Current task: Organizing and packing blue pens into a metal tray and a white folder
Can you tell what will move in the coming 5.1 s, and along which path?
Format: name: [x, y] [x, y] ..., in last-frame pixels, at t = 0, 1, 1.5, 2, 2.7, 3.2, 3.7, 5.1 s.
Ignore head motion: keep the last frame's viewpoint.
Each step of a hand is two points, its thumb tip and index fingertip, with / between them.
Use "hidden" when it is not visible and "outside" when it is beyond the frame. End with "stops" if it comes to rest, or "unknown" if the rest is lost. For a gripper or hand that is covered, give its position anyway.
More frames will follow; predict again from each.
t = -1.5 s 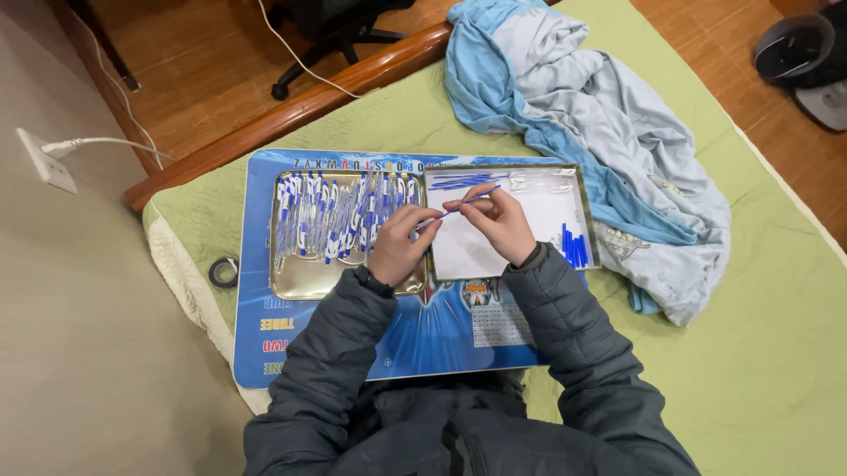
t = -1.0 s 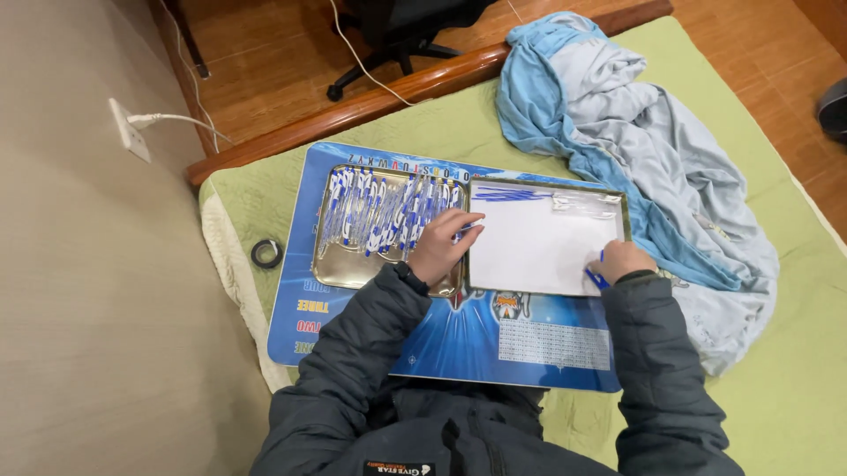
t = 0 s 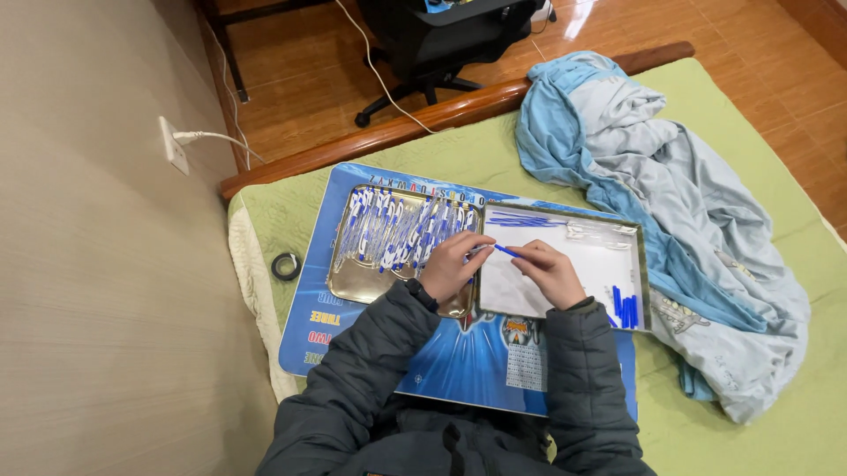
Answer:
clear pen barrel with white clip: [476, 250] [480, 255] [483, 256] [493, 266] [355, 195] hidden hidden hidden
left hand: [490, 247]/[496, 243] [494, 257]/[496, 250] [495, 256]/[498, 249] [510, 275]/[521, 253] [361, 198]/[358, 182] [413, 206]/[407, 193] [493, 260]/[499, 254] [498, 265]/[502, 262]
right hand: [515, 260]/[510, 246] [522, 252]/[517, 246] [515, 256]/[513, 248] [503, 273]/[504, 265] [542, 268]/[535, 268] [580, 286]/[572, 282] [635, 282]/[639, 281] [593, 309]/[600, 306]

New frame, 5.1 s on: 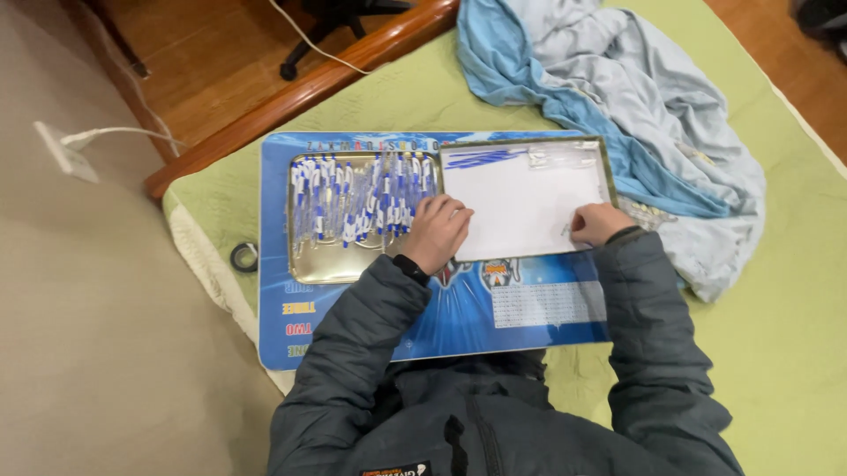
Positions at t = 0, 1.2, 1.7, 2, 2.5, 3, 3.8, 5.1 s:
clear pen barrel with white clip: hidden [551, 161] [480, 202] [454, 196] [423, 198] [454, 196] [461, 207] [451, 204]
left hand: [466, 219]/[470, 215] [467, 219]/[471, 212] [468, 216]/[470, 193] [452, 204]/[449, 196] [433, 194]/[432, 191] [460, 200]/[460, 178] [463, 211]/[473, 196] [457, 206]/[465, 190]
right hand: [568, 236]/[575, 231] [542, 180]/[548, 166] [515, 216]/[509, 188] [553, 241]/[556, 226] [577, 199]/[579, 196] [571, 234]/[579, 232] [504, 201]/[498, 191] [542, 193]/[537, 180]

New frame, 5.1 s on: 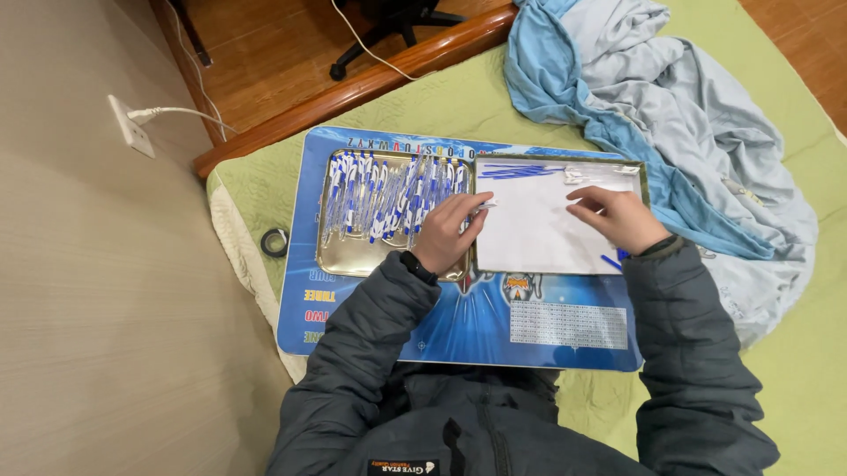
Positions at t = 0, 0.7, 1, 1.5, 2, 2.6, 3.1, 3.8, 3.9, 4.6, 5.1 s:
clear pen barrel with white clip: [479, 209] [455, 185] [456, 174] [450, 173] [457, 185] [459, 197] [475, 224] [477, 222] [477, 221] [459, 205] [459, 209]
thin blue ink refill: hidden hidden hidden hidden hidden [548, 170] [536, 202] [517, 212] [510, 211] hidden hidden
left hand: [486, 212]/[495, 197] [449, 183]/[445, 161] [443, 177]/[438, 160] [436, 178]/[432, 164] [460, 190]/[456, 175] [469, 200]/[473, 182] [492, 224]/[492, 219] [488, 221]/[491, 213] [486, 220]/[492, 207] [472, 205]/[473, 195] [472, 210]/[476, 199]
right hand: [572, 209]/[569, 195] [624, 230]/[631, 230] [620, 235]/[631, 235] [615, 233]/[631, 236] [535, 178]/[540, 175] [546, 174]/[551, 166] [527, 208]/[524, 201] [505, 217]/[501, 210] [502, 222]/[498, 214] [607, 255]/[619, 252] [600, 229]/[611, 222]

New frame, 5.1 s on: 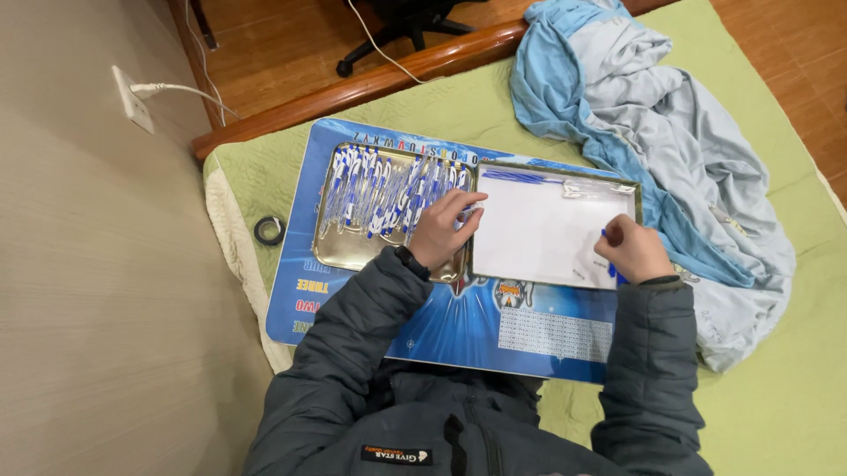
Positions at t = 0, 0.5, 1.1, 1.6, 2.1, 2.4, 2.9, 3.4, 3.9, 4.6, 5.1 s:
clear pen barrel with white clip: [467, 212] [477, 228] [484, 227] [486, 230] [484, 226] [487, 226] [480, 225] [478, 227] [489, 236] [493, 225] [500, 231]
blue pen plunger tube: [606, 235] [526, 224] [517, 225] [515, 226] [513, 224] [512, 226] [504, 221] [502, 224] hidden hidden hidden
left hand: [481, 214]/[486, 203] [493, 228]/[497, 223] [497, 229]/[501, 223] [498, 230]/[500, 225] [496, 227]/[498, 222] [498, 228]/[500, 222] [496, 226]/[499, 220] [493, 226]/[495, 220] [502, 242]/[508, 222] [496, 228]/[498, 217] [498, 228]/[497, 224]
right hand: [599, 245]/[609, 239] [519, 226]/[522, 217] [516, 226]/[515, 216] [513, 226]/[511, 219] [513, 227]/[511, 220] [509, 229]/[507, 217] [515, 226]/[514, 216] [517, 223]/[513, 220] [499, 235]/[501, 233] [511, 223]/[507, 219] [526, 217]/[505, 217]

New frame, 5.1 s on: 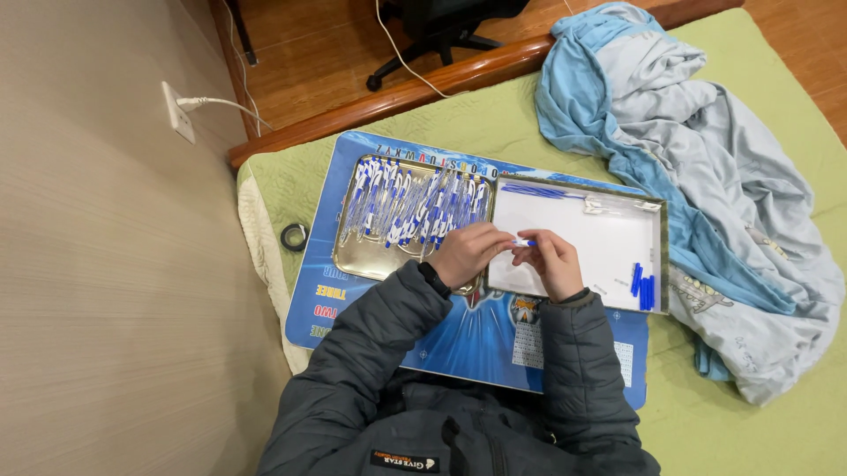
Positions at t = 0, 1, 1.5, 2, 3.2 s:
clear pen barrel with white clip: [516, 245] [521, 237] [352, 184] hidden hidden
left hand: [512, 243]/[512, 238] [513, 238]/[525, 229] [356, 187]/[350, 173] [428, 206]/[428, 192] [571, 443]/[579, 463]
right hand: [543, 232]/[522, 231] [561, 228]/[538, 225] [561, 231]/[544, 231] [557, 233]/[542, 235] [549, 235]/[532, 239]

